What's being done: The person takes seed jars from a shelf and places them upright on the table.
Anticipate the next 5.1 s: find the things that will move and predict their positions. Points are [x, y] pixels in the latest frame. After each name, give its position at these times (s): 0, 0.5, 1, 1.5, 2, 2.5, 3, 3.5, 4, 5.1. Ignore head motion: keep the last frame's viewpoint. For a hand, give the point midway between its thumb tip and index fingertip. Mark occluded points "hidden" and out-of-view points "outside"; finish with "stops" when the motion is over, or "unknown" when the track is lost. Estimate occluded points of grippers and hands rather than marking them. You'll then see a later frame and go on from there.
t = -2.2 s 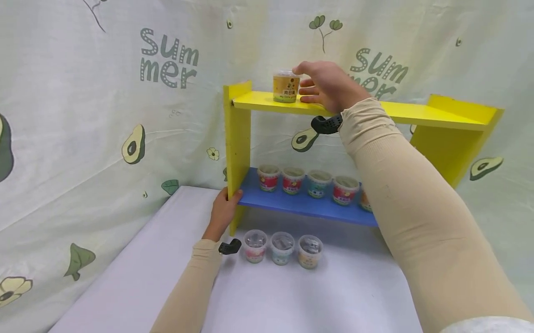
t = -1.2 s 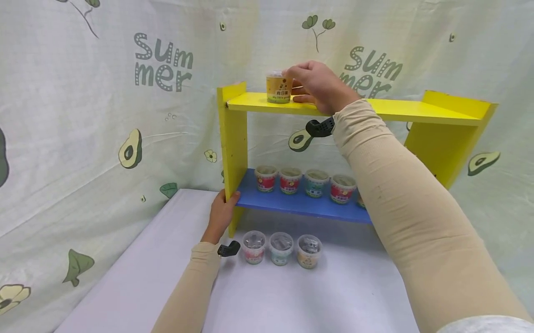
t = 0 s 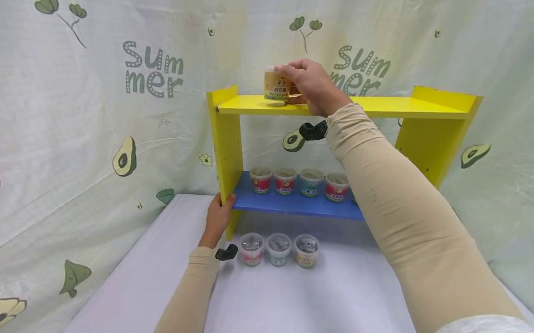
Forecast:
yellow-label seed jar: [277, 86] [279, 84] [289, 79] [314, 74] [331, 84] [346, 110] [347, 142] [346, 168] [347, 190] [350, 215]
right hand: [279, 65] [282, 63] [296, 58] [323, 53] [344, 62] [361, 90] [360, 126] [360, 154] [358, 177] [361, 206]

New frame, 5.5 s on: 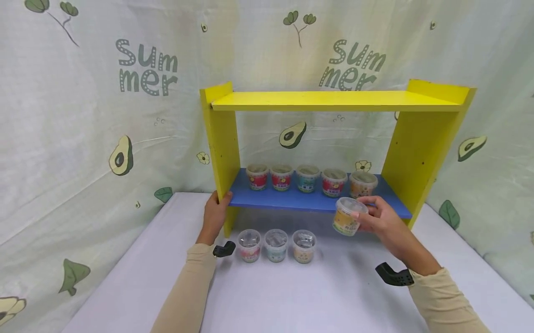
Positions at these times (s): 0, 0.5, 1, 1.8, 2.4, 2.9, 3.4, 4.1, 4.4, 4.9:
yellow-label seed jar: [349, 216] [348, 220] [348, 226] [342, 237] [337, 243] [333, 245] stops
right hand: [360, 207] [359, 211] [358, 218] [351, 229] [345, 235] [338, 241] [337, 240] [340, 234] [347, 228] [363, 220]

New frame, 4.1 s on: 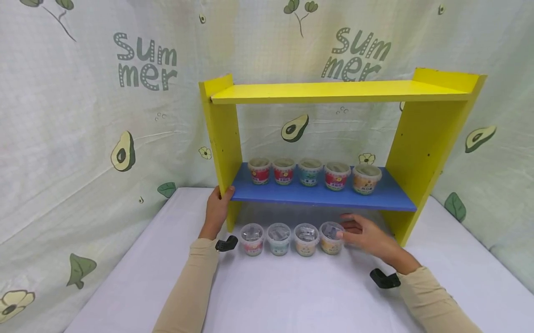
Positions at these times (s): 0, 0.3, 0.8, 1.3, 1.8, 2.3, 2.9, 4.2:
right hand: [343, 228] [350, 223] [366, 215] [384, 202] [393, 191] [392, 185] [387, 177] [374, 172]

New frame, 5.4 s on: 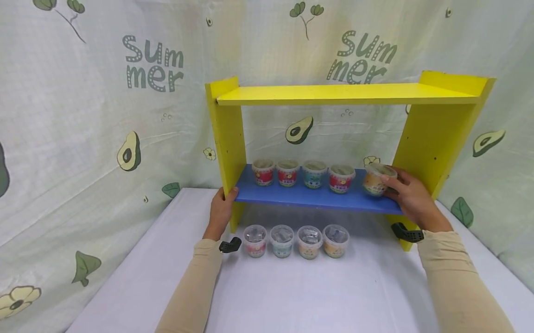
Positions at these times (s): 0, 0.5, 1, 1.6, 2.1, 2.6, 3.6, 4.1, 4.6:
yellow-label seed jar: [378, 179] [380, 180] [381, 182] [388, 187] [389, 192] [391, 197] [387, 222] [383, 228] [378, 234]
right hand: [389, 172] [392, 173] [394, 175] [404, 180] [401, 186] [403, 191] [398, 214] [392, 222] [388, 228]

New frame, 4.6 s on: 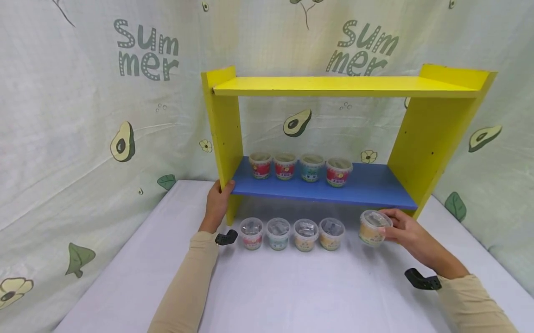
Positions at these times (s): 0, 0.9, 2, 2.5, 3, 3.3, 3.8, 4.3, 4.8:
yellow-label seed jar: [374, 228] [363, 237] stops
right hand: [384, 222] [371, 232] [368, 234] [367, 234] [367, 232] [372, 227] [383, 217] [377, 201] [373, 183]

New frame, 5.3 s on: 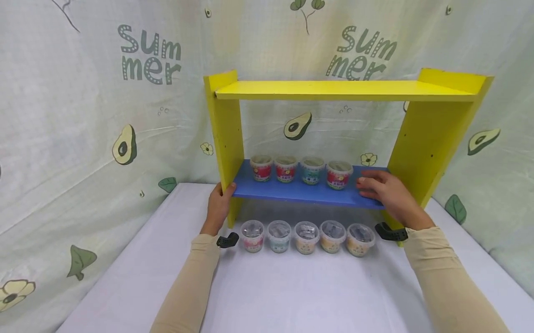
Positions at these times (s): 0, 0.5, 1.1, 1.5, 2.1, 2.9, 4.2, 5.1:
red-label seed jar: [339, 175] [339, 175] [338, 175] [338, 176] [343, 177] [351, 177] [343, 186] [312, 200]
right hand: [366, 176] [354, 171] [347, 167] [346, 167] unknown

